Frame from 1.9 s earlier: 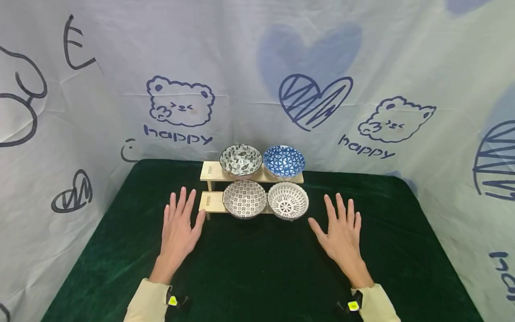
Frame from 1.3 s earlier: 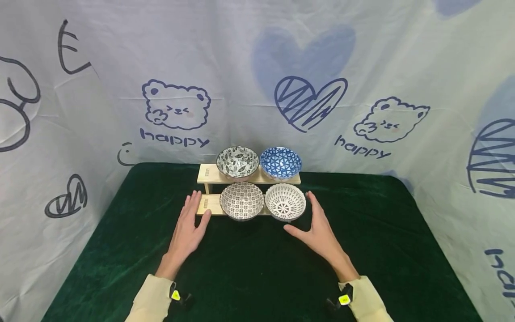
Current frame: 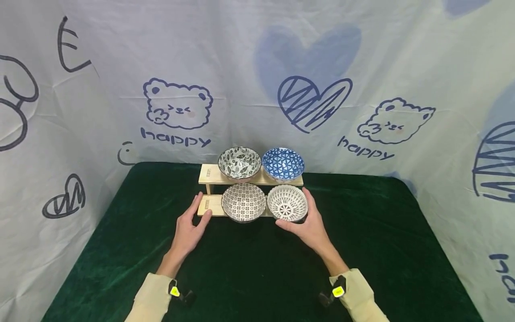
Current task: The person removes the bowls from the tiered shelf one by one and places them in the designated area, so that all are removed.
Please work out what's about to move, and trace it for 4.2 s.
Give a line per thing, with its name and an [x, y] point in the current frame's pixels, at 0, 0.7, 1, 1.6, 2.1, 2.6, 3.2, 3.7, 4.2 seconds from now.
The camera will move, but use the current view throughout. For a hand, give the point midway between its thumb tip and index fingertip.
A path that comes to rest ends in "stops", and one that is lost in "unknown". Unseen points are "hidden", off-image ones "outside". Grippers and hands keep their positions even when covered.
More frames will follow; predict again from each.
white bowl with radial pattern: [287, 203] [287, 203] [288, 203] [288, 203] [293, 204] [304, 205] [315, 204] [325, 200] [325, 196]

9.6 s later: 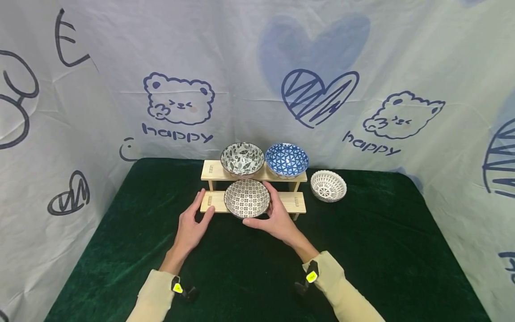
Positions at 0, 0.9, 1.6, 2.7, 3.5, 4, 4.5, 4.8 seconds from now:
brown checkered bowl: [247, 199] [247, 199] [249, 201] [267, 205] [287, 205] [297, 205] [312, 205] [321, 204]
right hand: [253, 196] [250, 196] [252, 199] [269, 202] [287, 203] [297, 203] [312, 204] [320, 203]

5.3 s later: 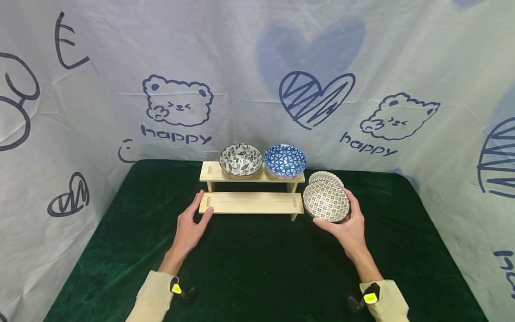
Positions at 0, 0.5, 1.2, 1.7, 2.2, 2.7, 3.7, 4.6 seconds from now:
brown checkered bowl: [326, 202] [332, 195] [341, 187] [354, 186] [363, 186] [366, 189] stops
right hand: [325, 201] [330, 193] [338, 186] [350, 185] [358, 186] [361, 188] [363, 195] [366, 194]

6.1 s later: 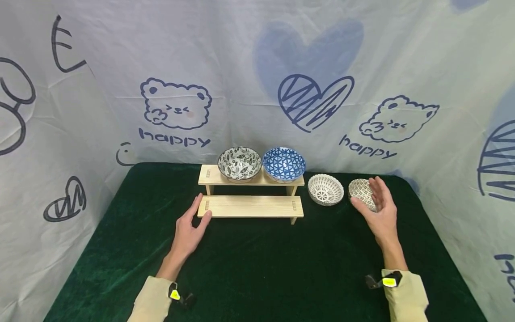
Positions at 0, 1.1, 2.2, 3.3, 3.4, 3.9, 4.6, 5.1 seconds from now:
blue patterned bowl: [284, 164] [284, 164] [284, 164] [284, 164] [284, 164] [285, 164] [291, 166] [301, 169]
right hand: [358, 185] [319, 183] [297, 171] [287, 164] [286, 164] [285, 165] [291, 167] [301, 170]

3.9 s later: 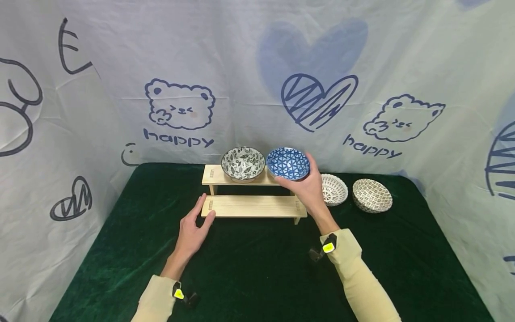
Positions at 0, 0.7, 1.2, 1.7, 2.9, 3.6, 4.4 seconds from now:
blue patterned bowl: [288, 164] [294, 166] [305, 169] [317, 177] [335, 204] [339, 225] [338, 229]
right hand: [289, 164] [295, 166] [305, 170] [317, 177] [335, 201] [337, 221] [336, 225]

